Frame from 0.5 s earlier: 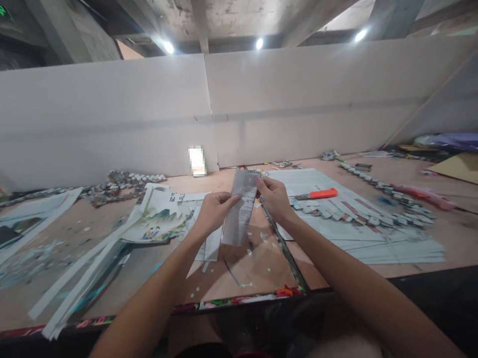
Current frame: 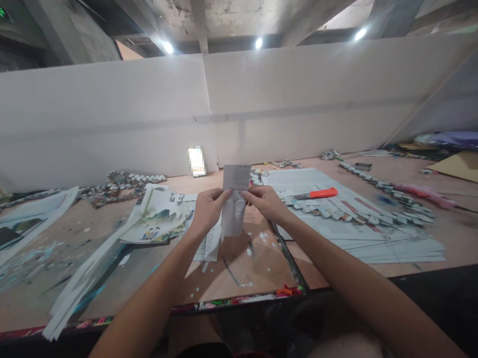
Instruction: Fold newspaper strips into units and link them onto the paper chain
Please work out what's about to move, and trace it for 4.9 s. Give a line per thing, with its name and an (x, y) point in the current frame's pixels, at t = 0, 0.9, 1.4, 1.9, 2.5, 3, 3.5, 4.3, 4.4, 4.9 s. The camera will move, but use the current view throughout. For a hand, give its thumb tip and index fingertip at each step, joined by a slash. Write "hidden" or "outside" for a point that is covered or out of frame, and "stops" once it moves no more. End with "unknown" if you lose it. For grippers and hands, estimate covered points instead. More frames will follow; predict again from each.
newspaper strip: (235, 200) (238, 187) (229, 180) (226, 180) (237, 174) (241, 197) (236, 208) (236, 213) (236, 212) (233, 201)
left hand: (233, 190)/(234, 198) (236, 196)/(235, 202) (230, 190)/(230, 197) (227, 188)/(226, 197) (236, 202)/(236, 202) (230, 224)/(231, 227) unknown
right hand: (242, 192)/(246, 203) (243, 190)/(248, 202) (240, 203)/(245, 211) (237, 215)/(245, 218) (240, 199)/(246, 206) (259, 180)/(262, 181) (255, 182)/(259, 185) (247, 190)/(250, 196) (247, 190)/(247, 194) (252, 186)/(244, 182)

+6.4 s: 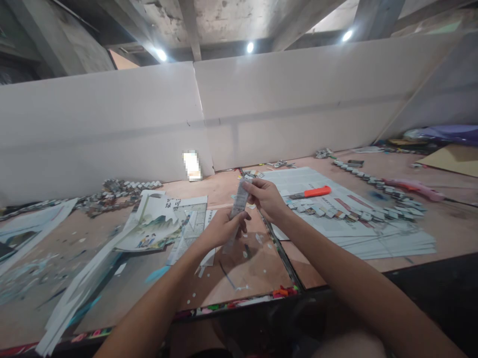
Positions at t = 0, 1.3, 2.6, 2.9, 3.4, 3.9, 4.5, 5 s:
newspaper strip: (235, 213) (228, 220) (226, 214) (226, 213) (226, 213) (227, 213) (235, 201) (233, 194)
left hand: (248, 211)/(247, 224) (243, 204)/(246, 214) (241, 206)/(242, 215) (241, 206)/(242, 215) (240, 204)/(242, 214) (239, 202)/(241, 213) (239, 201)/(243, 215) (235, 199)/(236, 215)
right hand: (243, 183)/(246, 192) (238, 189)/(240, 197) (240, 190)/(239, 194) (240, 190)/(239, 195) (241, 185)/(238, 196) (238, 191)/(237, 202) (243, 183)/(242, 192) (235, 191)/(234, 204)

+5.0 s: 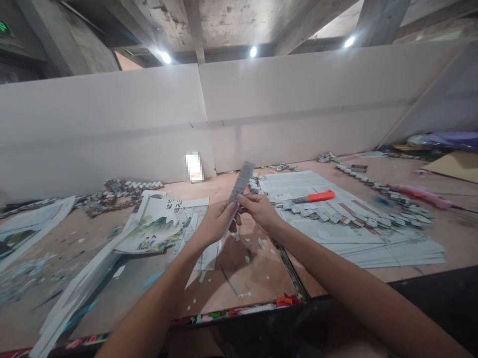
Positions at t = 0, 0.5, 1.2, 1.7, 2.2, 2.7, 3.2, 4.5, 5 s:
newspaper strip: (237, 197) (240, 187) (228, 177) (222, 162) (220, 161) (240, 169) (236, 174) (239, 168) (240, 169)
left hand: (239, 202)/(240, 219) (238, 202)/(243, 214) (235, 172)/(235, 181) (225, 152)/(226, 160) (221, 156)/(227, 159) (236, 181)/(240, 183) (225, 186)/(230, 188) (240, 170)/(242, 181) (240, 170)/(244, 180)

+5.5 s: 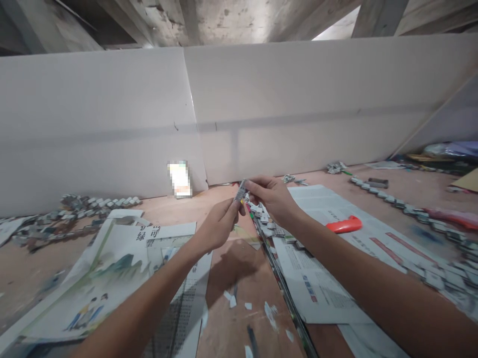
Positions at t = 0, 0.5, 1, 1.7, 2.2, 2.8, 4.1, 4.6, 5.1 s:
newspaper strip: (238, 197) (237, 195) (239, 197) (238, 197) (239, 197) (238, 197) (246, 193) (251, 188) (249, 187)
right hand: (246, 182)/(243, 186) (242, 188)/(243, 195) (246, 183)/(247, 188) (246, 183)/(241, 186) (244, 185)/(244, 196) (237, 194)/(243, 206) (247, 184)/(254, 193) (255, 175)/(260, 183) (254, 176)/(257, 186)

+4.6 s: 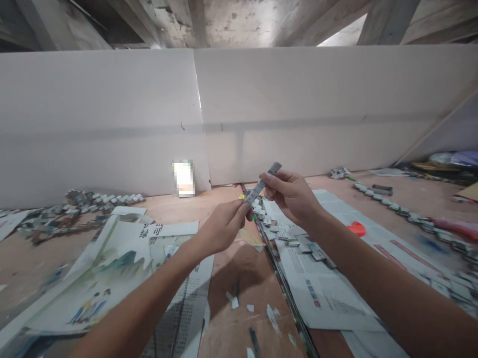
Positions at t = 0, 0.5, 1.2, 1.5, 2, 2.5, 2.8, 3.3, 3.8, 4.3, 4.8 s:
newspaper strip: (258, 189) (257, 188) (255, 185) (258, 184) (260, 184) (261, 183) (263, 183) (267, 181) (269, 180) (274, 174) (274, 173)
left hand: (248, 203)/(249, 222) (247, 203)/(248, 220) (247, 200)/(247, 217) (247, 200)/(247, 217) (248, 201)/(250, 214) (247, 198)/(251, 212) (249, 200)/(252, 214) (252, 201)/(258, 215) (250, 201)/(254, 215) (250, 200)/(258, 213) (248, 201)/(253, 218)
right hand: (263, 176)/(268, 185) (262, 178)/(264, 188) (256, 181)/(249, 189) (252, 185)/(245, 191) (252, 187)/(246, 190) (251, 187)/(249, 197) (247, 191)/(250, 202) (253, 187)/(253, 195) (251, 188)/(253, 198) (259, 180)/(263, 194) (256, 181)/(265, 199)

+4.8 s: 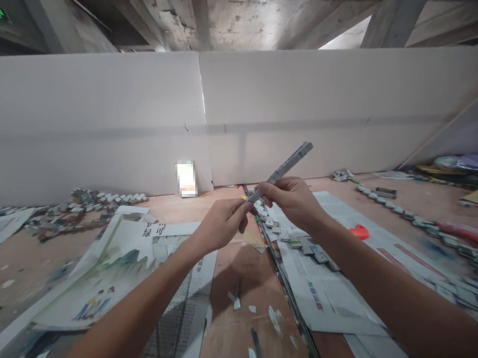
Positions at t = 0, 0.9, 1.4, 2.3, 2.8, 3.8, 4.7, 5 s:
newspaper strip: (278, 174) (242, 202) (225, 190) (243, 197) (247, 197) (255, 190) (252, 190) (253, 184)
left hand: (251, 202)/(255, 218) (247, 194)/(253, 205) (229, 181)/(240, 189) (245, 198)/(246, 199) (245, 201)/(249, 198) (247, 204)/(251, 204) (244, 200)/(248, 196) (248, 202)/(246, 195)
right hand: (260, 182)/(268, 200) (231, 218)/(251, 231) (226, 252)/(235, 254) (251, 206)/(244, 202) (255, 202)/(249, 200) (256, 188)/(255, 188) (256, 191)/(260, 185) (249, 201)/(249, 194)

